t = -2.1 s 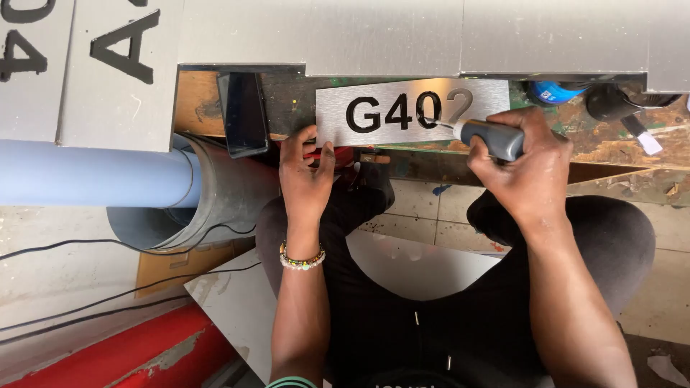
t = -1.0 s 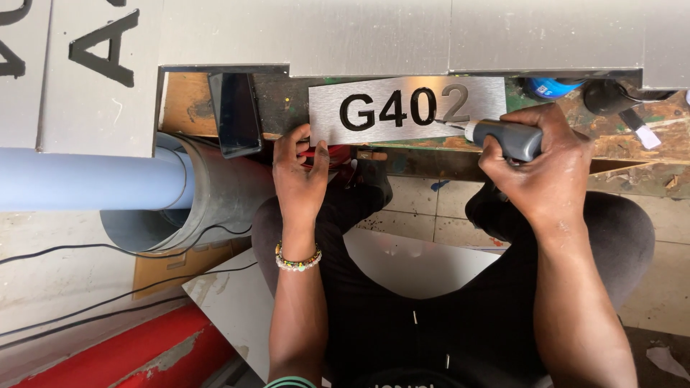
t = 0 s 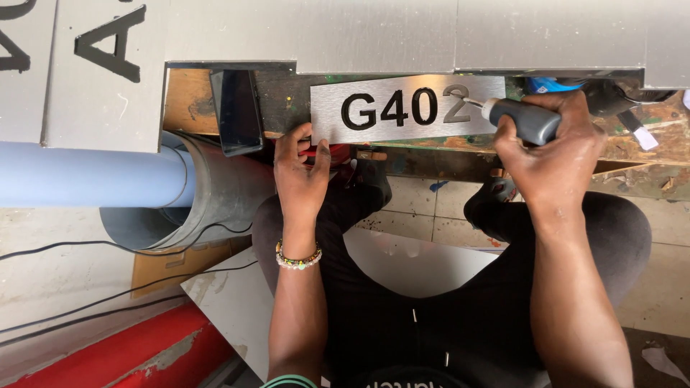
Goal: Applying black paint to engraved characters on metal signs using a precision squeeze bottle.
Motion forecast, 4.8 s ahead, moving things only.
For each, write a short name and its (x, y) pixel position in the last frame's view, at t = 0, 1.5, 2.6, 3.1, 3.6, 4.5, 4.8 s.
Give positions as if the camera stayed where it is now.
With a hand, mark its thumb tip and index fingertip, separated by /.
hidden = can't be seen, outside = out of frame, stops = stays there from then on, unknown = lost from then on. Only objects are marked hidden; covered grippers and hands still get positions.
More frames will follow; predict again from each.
metal sign marked G402: (408, 108) (407, 108) (408, 109) (407, 108) (408, 108) (405, 107) (400, 125)
squeeze bottle of black paint: (522, 119) (528, 137) (553, 145) (562, 140) (541, 129) (555, 130) (554, 125)
left hand: (324, 144)/(310, 127) (324, 144)/(310, 127) (324, 144)/(311, 127) (325, 143)/(311, 127) (324, 143)/(309, 127) (310, 134)/(324, 142) (307, 155)/(319, 162)
right hand: (508, 119)/(534, 99) (513, 137)/(539, 119) (539, 147)/(558, 131) (545, 141)/(571, 124) (525, 128)/(552, 113) (522, 133)/(554, 133) (522, 137)/(552, 137)

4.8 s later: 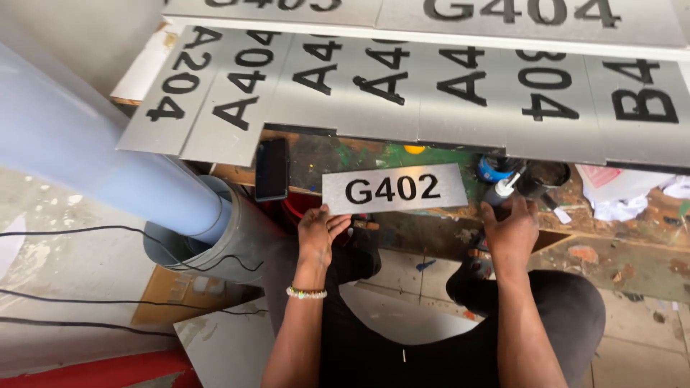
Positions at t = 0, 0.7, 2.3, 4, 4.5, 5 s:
metal sign marked G402: (395, 189) (392, 256) outside hidden hidden hidden
left hand: (323, 204)/(331, 211) (299, 253)/(303, 261) (686, 59)/outside unknown
right hand: (484, 207)/(505, 208) (488, 270)/(476, 293) outside outside (647, 372)/(647, 353) outside/(687, 370)

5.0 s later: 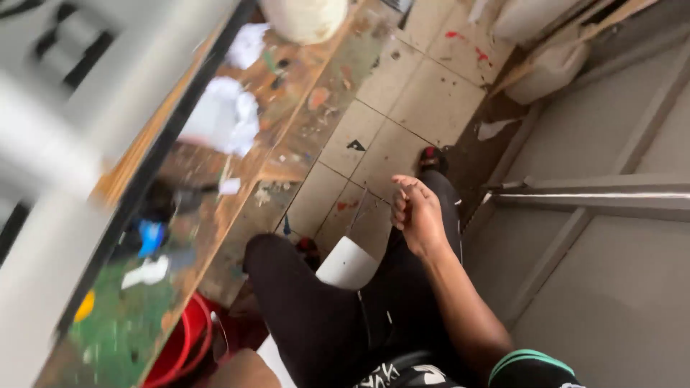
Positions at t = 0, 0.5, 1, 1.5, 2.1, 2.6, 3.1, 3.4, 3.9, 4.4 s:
stack of metal signs marked C303: hidden hidden outside outside outside (571, 54) (406, 284) (292, 378) outside (137, 386)
left hand: outside/(320, 321) (491, 46)/(494, 57) outside outside outside (529, 61)/(503, 54) (362, 278)/(375, 256) outside/(253, 367) outside outside
right hand: (404, 184)/(396, 180) (540, 53)/(533, 52) outside outside outside (560, 92)/(555, 86) (449, 301)/(429, 264) (351, 307)/(334, 280) (246, 354)/(265, 343) (160, 330)/(159, 289)

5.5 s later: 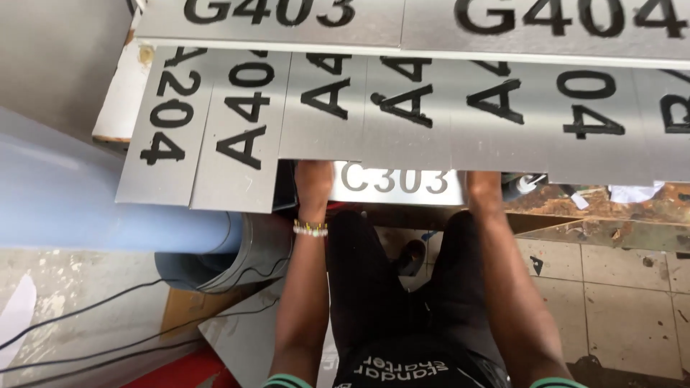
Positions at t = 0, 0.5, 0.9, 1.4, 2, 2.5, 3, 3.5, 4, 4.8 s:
squeeze bottle of black paint: (520, 189) (520, 189) (520, 189) (476, 195) (532, 172) (484, 146) (459, 152) (462, 122) (473, 127) (457, 134)
stack of metal signs marked C303: (396, 178) (400, 180) (400, 167) (401, 166) (415, 158) (408, 156) (397, 159) (401, 153) (402, 161) (397, 159)
left hand: (305, 158)/(304, 149) (348, 171)/(324, 146) (365, 195)/(336, 141) (359, 199)/(334, 147) (361, 192)/(341, 143) (364, 200)/(345, 140) (356, 196)/(342, 137) (360, 194)/(342, 133) (352, 193)/(316, 139) (354, 193)/(322, 142)
right hand: (489, 158)/(496, 150) (497, 189)/(500, 187) (497, 192)/(527, 185) (469, 207)/(467, 192) (511, 206)/(501, 203) (493, 180)/(486, 170) (497, 172)/(490, 161) (458, 148)/(460, 156) (456, 141)/(454, 160) (428, 150)/(435, 166)

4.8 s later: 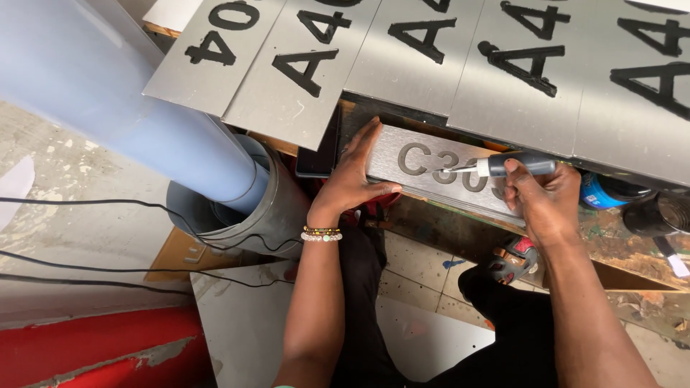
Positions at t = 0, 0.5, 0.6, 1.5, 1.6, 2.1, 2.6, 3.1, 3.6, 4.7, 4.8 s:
squeeze bottle of black paint: (519, 165) (503, 162) (503, 163) (482, 150) (484, 150) (497, 158) (509, 159) (497, 154) (483, 153) (506, 171) (510, 171)
right hand: (506, 160)/(509, 180) (488, 159)/(496, 181) (488, 159)/(495, 180) (486, 152)/(484, 181) (489, 155)/(487, 180) (508, 168)/(505, 180) (497, 153)/(504, 165) (494, 157)/(503, 176) (477, 151)/(481, 169) (488, 173)/(495, 168) (492, 173)/(501, 176)

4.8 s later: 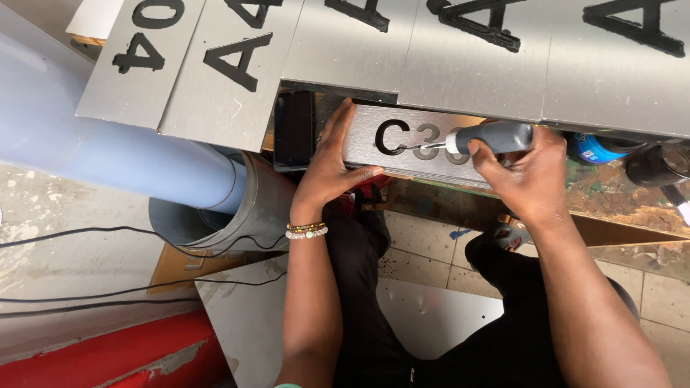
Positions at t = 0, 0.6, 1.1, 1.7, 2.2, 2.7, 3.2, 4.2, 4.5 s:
squeeze bottle of black paint: (493, 138) (493, 140) (489, 140) (513, 137) (516, 144) (538, 148) (544, 141) (525, 129) (515, 127)
right hand: (474, 142)/(484, 144) (476, 146)/(487, 141) (473, 143)/(478, 135) (493, 138)/(512, 150) (498, 146)/(515, 151) (521, 148)/(539, 156) (526, 136)/(546, 162) (519, 124)/(531, 141) (515, 123)/(521, 125)

